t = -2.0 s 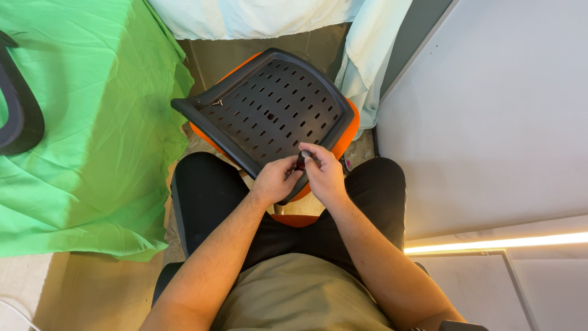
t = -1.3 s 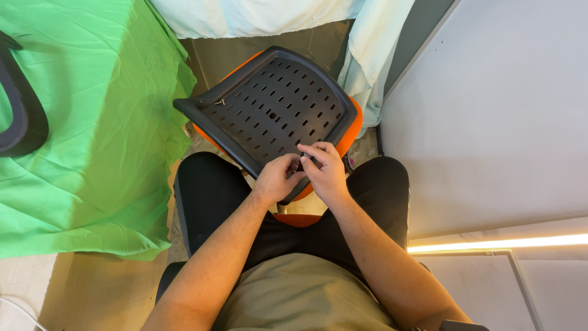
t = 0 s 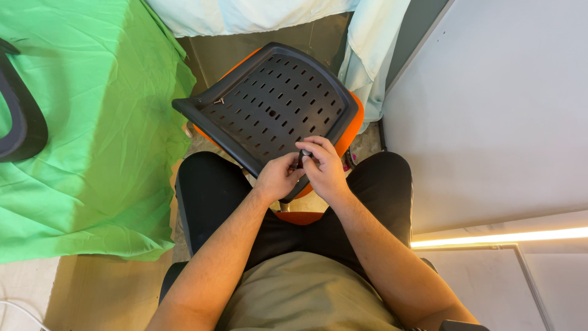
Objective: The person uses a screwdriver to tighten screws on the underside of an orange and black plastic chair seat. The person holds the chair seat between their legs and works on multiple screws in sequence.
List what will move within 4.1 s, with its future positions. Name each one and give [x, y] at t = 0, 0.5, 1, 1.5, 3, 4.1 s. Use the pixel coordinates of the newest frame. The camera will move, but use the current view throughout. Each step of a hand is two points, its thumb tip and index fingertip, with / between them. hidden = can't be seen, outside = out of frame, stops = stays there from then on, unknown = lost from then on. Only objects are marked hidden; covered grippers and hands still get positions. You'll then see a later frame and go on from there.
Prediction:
right hand: [306, 157]/[298, 146] [306, 156]/[301, 142] [306, 159]/[302, 145] [317, 165]/[305, 143] [298, 181]/[299, 179] [305, 185]/[311, 179]

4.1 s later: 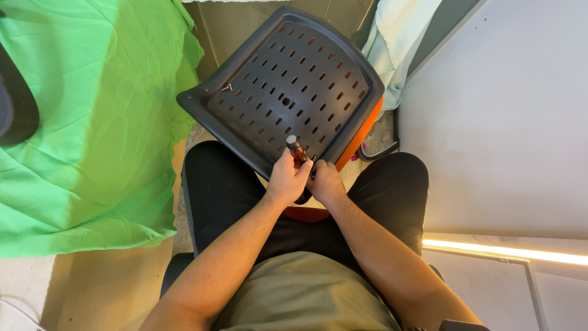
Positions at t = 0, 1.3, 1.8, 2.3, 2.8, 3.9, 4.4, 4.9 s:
red and black screwdriver: [297, 152] [285, 147] [282, 142] [285, 138] [279, 140] [285, 137] [282, 139] [280, 141]
left hand: [310, 163]/[304, 156] [303, 153]/[291, 145] [297, 154]/[289, 148] [299, 151]/[289, 137] [292, 145]/[287, 134] stops

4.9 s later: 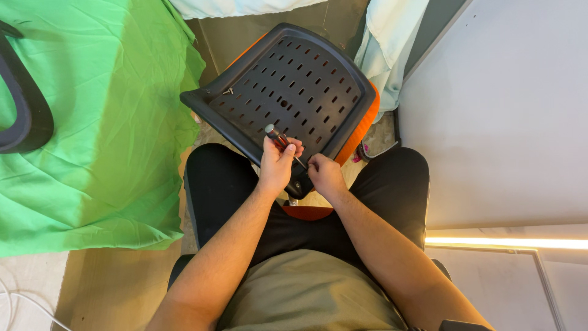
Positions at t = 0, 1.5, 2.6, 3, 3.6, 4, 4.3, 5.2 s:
red and black screwdriver: [280, 142] [215, 125] [303, 142] [321, 142] [318, 150] [322, 150] [319, 156] [328, 155]
black perforated plastic chair shell: [284, 103] [286, 104] [293, 99] [297, 99] [294, 97] stops
orange swivel chair seat: [363, 127] [248, 152] [219, 122] stops
small metal screw: [311, 165] [266, 150] [341, 131] [347, 142] [321, 143] [305, 144] [307, 150] [305, 167]
left hand: [292, 146]/[287, 137] [221, 122]/[217, 118] [315, 143]/[314, 134] [333, 141]/[330, 129] [305, 149]/[314, 130] [300, 149]/[302, 143] [304, 155]/[309, 147] [307, 168]/[307, 161]
right hand: [311, 166]/[311, 163] [269, 151]/[264, 145] [349, 130]/[345, 128] [349, 139]/[346, 137] [313, 154]/[312, 144] [315, 153]/[317, 144] [311, 158]/[312, 148] [321, 157]/[322, 146]

